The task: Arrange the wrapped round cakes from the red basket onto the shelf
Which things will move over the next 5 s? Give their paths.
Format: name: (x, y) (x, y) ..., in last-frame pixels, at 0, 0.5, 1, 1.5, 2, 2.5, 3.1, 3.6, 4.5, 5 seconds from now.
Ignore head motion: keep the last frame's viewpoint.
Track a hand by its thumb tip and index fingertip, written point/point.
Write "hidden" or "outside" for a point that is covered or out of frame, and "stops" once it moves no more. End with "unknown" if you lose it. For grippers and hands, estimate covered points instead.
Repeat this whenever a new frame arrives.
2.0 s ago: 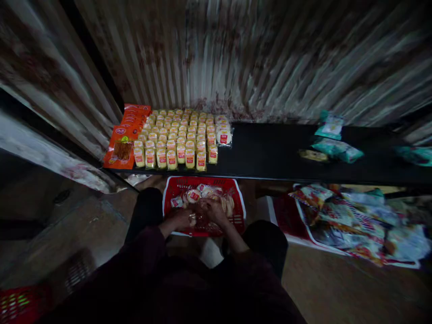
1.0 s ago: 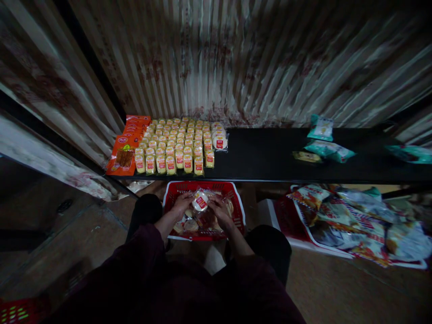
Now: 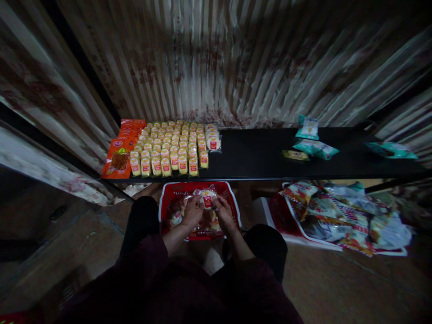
wrapped round white cake with red label: (207, 201) (201, 199) (199, 201) (204, 198) (207, 200) (214, 196) (227, 166) (223, 150) (219, 146) (216, 146)
right hand: (213, 198)/(211, 195) (211, 202)/(206, 198) (212, 200)/(208, 196) (207, 201)/(204, 199) (214, 200)/(209, 197) unknown

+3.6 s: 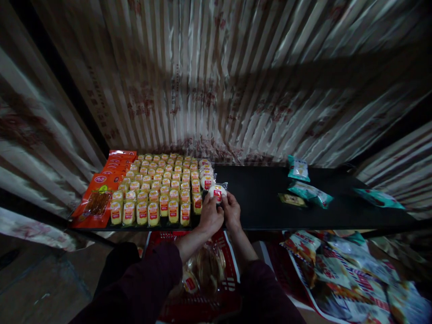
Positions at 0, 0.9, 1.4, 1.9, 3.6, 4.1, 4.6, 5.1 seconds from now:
wrapped round white cake with red label: (217, 193) (213, 188) (210, 187) (209, 188) stops
left hand: (219, 208)/(220, 196) (221, 206)/(218, 192) (219, 206)/(219, 192) (219, 206)/(218, 192) (182, 323)/(188, 319) unknown
right hand: (224, 195)/(223, 191) (219, 189)/(218, 186) (216, 190)/(215, 187) (216, 191)/(215, 186) unknown

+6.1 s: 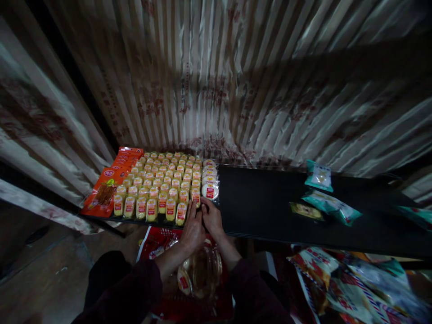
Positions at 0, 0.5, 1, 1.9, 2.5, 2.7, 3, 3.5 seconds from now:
left hand: (199, 226)/(204, 210) (201, 225)/(201, 206) (198, 225)/(201, 206) (194, 221)/(200, 207) (195, 222)/(203, 212) (188, 233)/(196, 222) (182, 238)/(190, 222) (184, 231)/(192, 218)
right hand: (204, 206)/(199, 199) (203, 209)/(199, 201) (202, 210)/(199, 202) (203, 221)/(200, 215) (191, 228)/(190, 219) stops

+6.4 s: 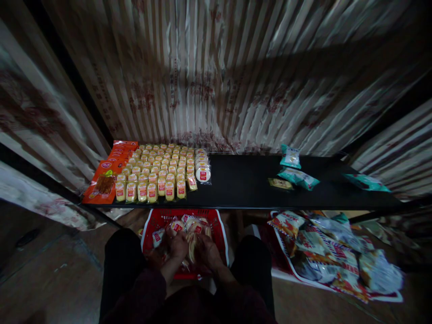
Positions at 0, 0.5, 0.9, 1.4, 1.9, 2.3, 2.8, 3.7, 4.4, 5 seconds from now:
wrapped round white cake with red label: (181, 229) (183, 231) (190, 227) (195, 227) (197, 229) (200, 232) (203, 225) (205, 216) (201, 207) (202, 210)
right hand: (200, 246)/(194, 236) (197, 239)/(194, 233) (199, 229)/(196, 227) (203, 229)/(202, 226) (204, 228)/(202, 225) (203, 224)/(201, 220) (208, 218)/(207, 216) (209, 221)/(209, 211) (203, 221)/(202, 208) (213, 220)/(209, 209)

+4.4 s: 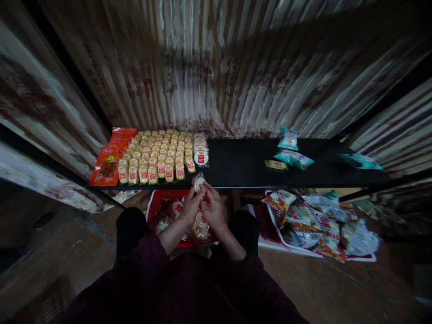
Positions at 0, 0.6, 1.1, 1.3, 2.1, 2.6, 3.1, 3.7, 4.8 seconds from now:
wrapped round white cake with red label: (199, 184) (200, 188) (213, 184) (212, 180) (210, 165) (205, 164) stops
left hand: (203, 190)/(203, 186) (199, 188)/(201, 188) (207, 187)/(209, 183) (209, 189)/(209, 179) (206, 176)/(207, 166) (203, 176)/(202, 166) (203, 178)/(203, 166) stops
right hand: (201, 197)/(200, 185) (210, 195)/(207, 186) (212, 189)/(212, 181) (216, 184)/(215, 179) (214, 166)/(215, 162) (211, 165)/(211, 161) (207, 167)/(208, 163) stops

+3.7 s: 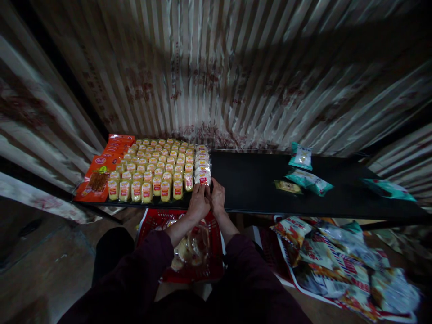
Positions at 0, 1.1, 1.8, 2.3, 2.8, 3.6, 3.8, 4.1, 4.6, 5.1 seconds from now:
wrapped round white cake with red label: hidden hidden hidden hidden hidden hidden hidden (183, 249) (183, 238) (188, 230)
left hand: (204, 200)/(205, 185) (201, 201)/(204, 187) (189, 211)/(197, 203) (191, 201)/(197, 196) (191, 201)/(194, 193) (174, 249)/(178, 242) (174, 260)/(179, 251) (179, 259)/(181, 253) (174, 242)/(179, 236) (178, 227)/(182, 224)
right hand: (207, 186)/(211, 178) (209, 189)/(210, 183) (200, 206)/(197, 196) (194, 202)/(190, 192) (193, 204)/(190, 192) (194, 240)/(191, 236) (195, 246)/(192, 241) (195, 249)/(193, 241) (193, 248)/(189, 237) (195, 233)/(196, 226)

